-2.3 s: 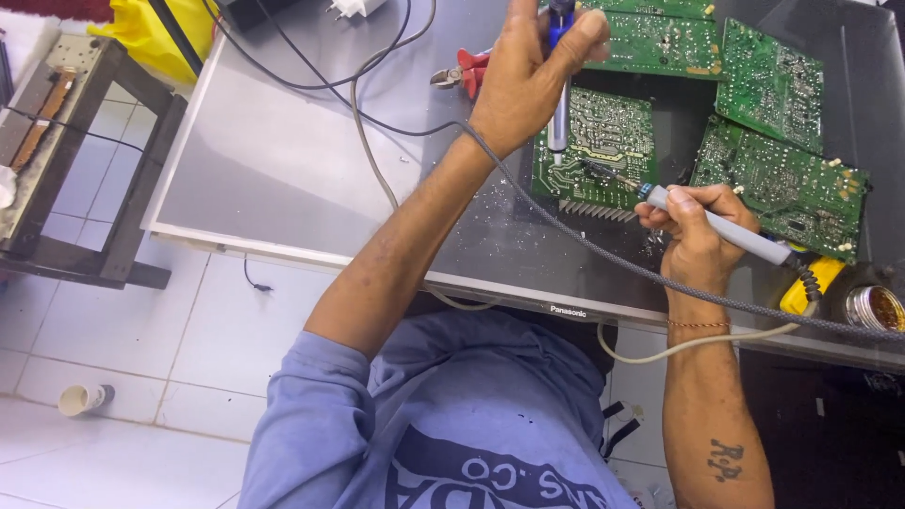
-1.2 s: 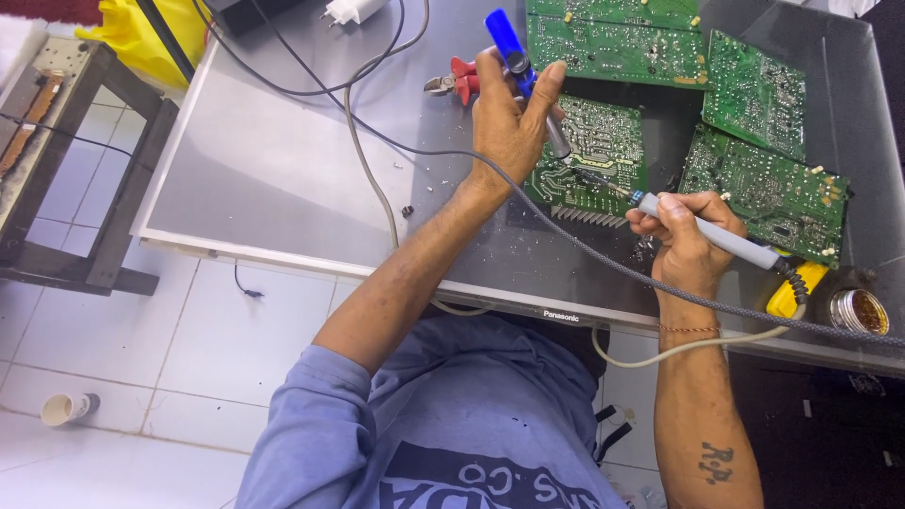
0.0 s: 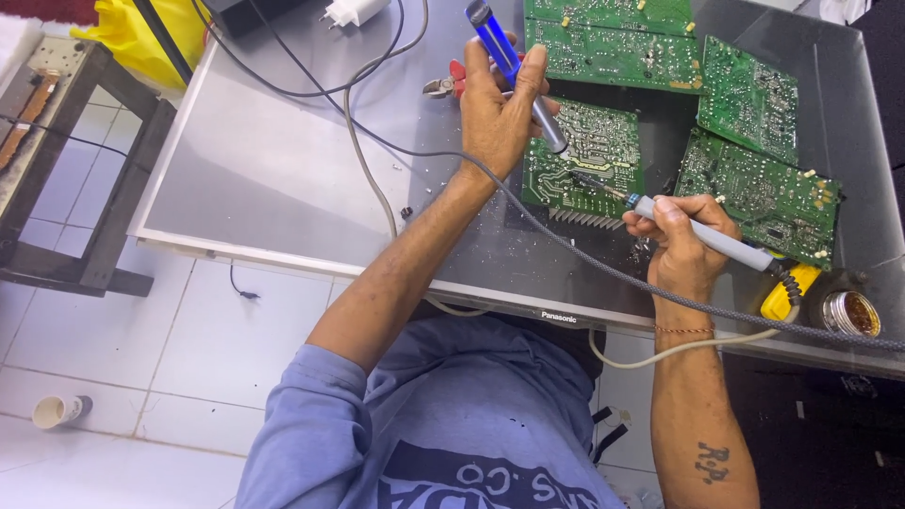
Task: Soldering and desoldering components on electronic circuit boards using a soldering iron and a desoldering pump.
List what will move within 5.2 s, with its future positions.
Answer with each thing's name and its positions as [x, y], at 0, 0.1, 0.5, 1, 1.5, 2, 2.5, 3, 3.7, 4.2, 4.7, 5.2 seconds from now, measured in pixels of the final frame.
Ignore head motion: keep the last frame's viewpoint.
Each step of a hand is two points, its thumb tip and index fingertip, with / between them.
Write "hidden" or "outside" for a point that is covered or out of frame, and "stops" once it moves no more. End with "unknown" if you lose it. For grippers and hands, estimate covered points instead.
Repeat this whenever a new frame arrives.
grey soldering iron: [686, 226] [685, 225] [661, 240] [665, 235] [671, 232] [676, 227] [690, 203] [684, 205] stops
blue and silver desoldering pump: [519, 81] [518, 79] [517, 88] [520, 85] [517, 74] [495, 113] [507, 154] [508, 151] [500, 145] stops
small green circuit board with metal pins: [583, 158] [583, 158] [583, 158] [583, 158] [583, 158] [583, 158] [578, 158] [576, 180] [582, 178] stops
left hand: [538, 52]/[517, 47] [538, 55]/[516, 52] [536, 60]/[515, 57] [541, 64]/[520, 59] [535, 50]/[514, 44] [538, 91]/[517, 89] [545, 160]/[531, 136] [531, 155]/[534, 135] [537, 146]/[523, 136] [537, 151]/[528, 136] [529, 156]/[529, 134] [527, 156]/[529, 133]
right hand: [661, 203]/[657, 206] [661, 201]/[656, 206] [637, 213]/[641, 214] [636, 211]/[640, 209] [644, 206]/[644, 207] [650, 201]/[650, 201] [657, 181]/[662, 182] [656, 186]/[658, 191] stops

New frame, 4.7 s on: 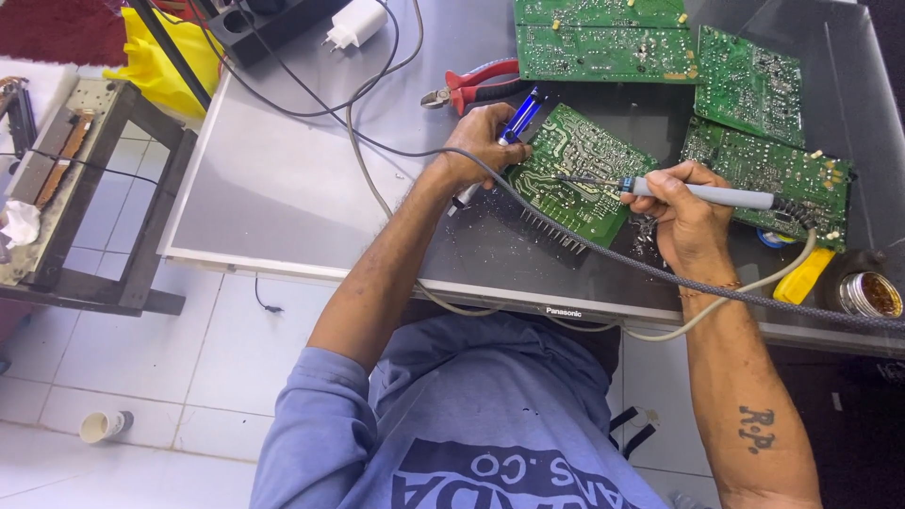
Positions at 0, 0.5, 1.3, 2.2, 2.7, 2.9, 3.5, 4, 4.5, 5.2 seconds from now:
grey soldering iron: [680, 191] [682, 189] [682, 188] [682, 192] [682, 195] [680, 211] [650, 245] [658, 237] [664, 235] [665, 234]
blue and silver desoldering pump: [499, 148] [501, 147] [501, 145] [499, 148] [500, 148] [501, 147] [501, 149] [501, 146] [502, 147] [546, 95]
left hand: [526, 156]/[525, 135] [525, 156]/[525, 134] [528, 156]/[527, 132] [530, 159]/[527, 134] [526, 156]/[526, 133] [524, 156]/[526, 133] [518, 156]/[526, 135] [518, 156]/[526, 133] [517, 153]/[528, 130] [561, 72]/[581, 63]
right hand: [651, 174]/[654, 181] [653, 173]/[656, 181] [654, 173]/[655, 182] [653, 174]/[658, 183] [649, 177]/[654, 186] [641, 186]/[647, 192] [615, 213]/[627, 223] [626, 207]/[633, 214] [627, 207]/[632, 210] [634, 204]/[636, 209]

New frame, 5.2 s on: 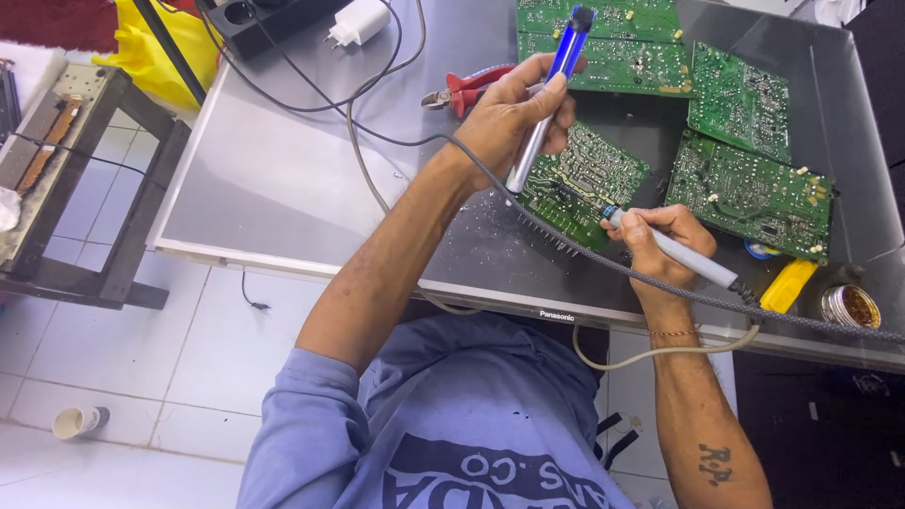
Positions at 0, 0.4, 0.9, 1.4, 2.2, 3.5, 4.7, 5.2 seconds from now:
blue and silver desoldering pump: [549, 102] [543, 71] [543, 75] [541, 85] [532, 92] [486, 79] [493, 160] [488, 168]
left hand: [564, 79]/[583, 72] [559, 1]/[570, 74] [558, 29]/[562, 19] [564, 74]/[552, 49] [551, 82]/[538, 62] [475, 43]/[478, 48] [513, 162]/[506, 143] [509, 168]/[512, 150]
right hand: [629, 212]/[630, 217] [629, 212]/[631, 217] [629, 211]/[631, 218] [634, 211]/[636, 219] [635, 211]/[637, 218] [649, 211]/[650, 216] [624, 217]/[631, 222] [620, 215]/[627, 221]

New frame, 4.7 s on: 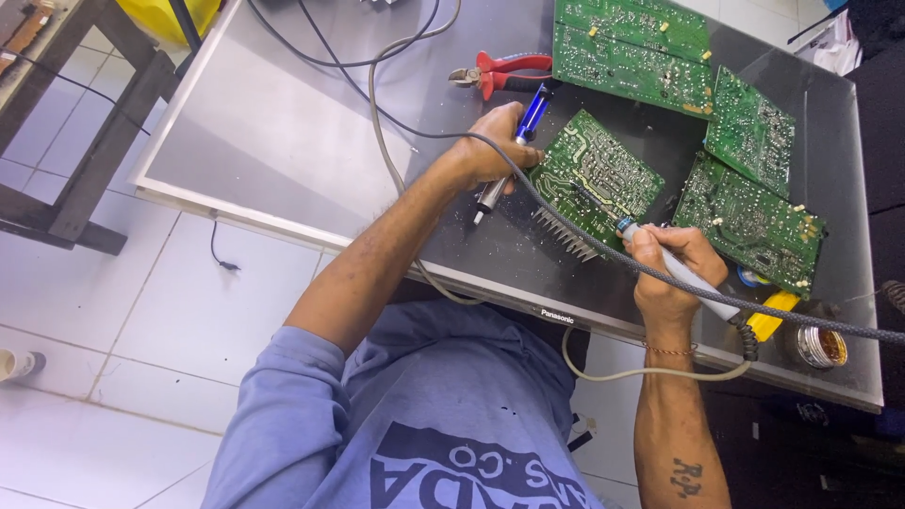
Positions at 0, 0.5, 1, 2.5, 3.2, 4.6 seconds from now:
grey soldering iron: [667, 262] [668, 256] [671, 255] [646, 272] [644, 276] [656, 272]
small green circuit board with metal pins: [595, 184] [592, 182] [592, 181] [581, 184] stops
left hand: [535, 155]/[530, 134] [533, 161]/[537, 143] [531, 161]/[538, 141] [539, 160]/[541, 160] stops
right hand: [642, 228]/[647, 234] [640, 226]/[645, 232] [646, 223]/[647, 232] [623, 240]/[632, 245] [623, 242]/[632, 248] [637, 241]/[642, 249]

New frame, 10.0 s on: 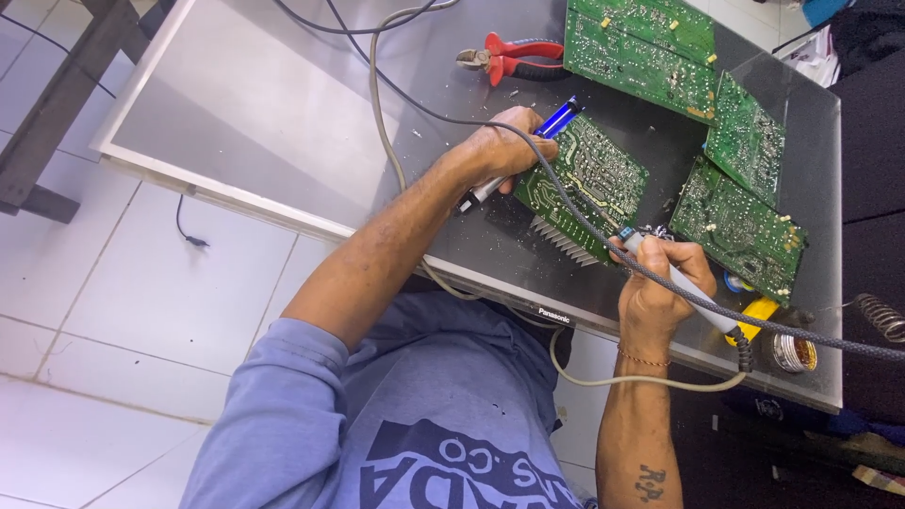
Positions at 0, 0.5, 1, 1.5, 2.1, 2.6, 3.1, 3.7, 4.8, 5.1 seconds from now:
blue and silver desoldering pump: [520, 154] [525, 150] [521, 154] [521, 153] [521, 152] [518, 150] [582, 76] [614, 60] [589, 53] [587, 62]
left hand: [554, 151]/[543, 156] [550, 152]/[544, 156] [550, 154]/[545, 158] [548, 155]/[544, 158] [550, 154]/[545, 157] [550, 150]/[541, 151] [623, 25]/[619, 32] [641, 1]/[658, 21] [620, 35]/[606, 28] [615, 55]/[603, 42]

